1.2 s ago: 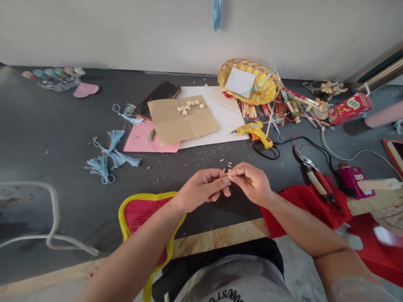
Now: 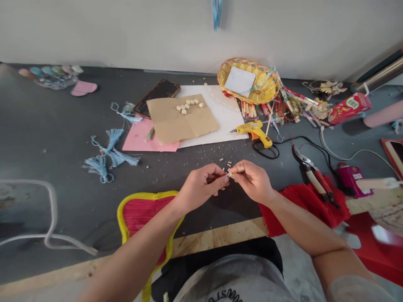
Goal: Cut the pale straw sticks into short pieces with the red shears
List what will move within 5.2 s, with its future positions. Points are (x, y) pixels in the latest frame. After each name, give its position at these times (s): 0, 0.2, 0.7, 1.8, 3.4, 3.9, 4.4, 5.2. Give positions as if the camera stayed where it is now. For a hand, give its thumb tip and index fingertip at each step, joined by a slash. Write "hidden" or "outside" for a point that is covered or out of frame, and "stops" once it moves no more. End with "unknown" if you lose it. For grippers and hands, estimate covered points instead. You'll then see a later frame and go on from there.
short pale straw piece: (228, 174) (228, 174) (227, 174) (213, 160) (207, 148) hidden hidden hidden
yellow hot glue gun: (253, 130) (253, 130) (253, 130) (253, 130) hidden (266, 129) (263, 129) (259, 127)
left hand: (229, 179)/(225, 182) (229, 178)/(225, 182) (229, 178)/(224, 183) (214, 162)/(211, 168) (214, 155)/(215, 147) (184, 105)/(185, 89) (152, 118)/(135, 94) (167, 100)/(143, 75)
right hand: (233, 175)/(230, 175) (233, 175)/(231, 175) (233, 175)/(229, 175) (312, 167)/(315, 171) unknown

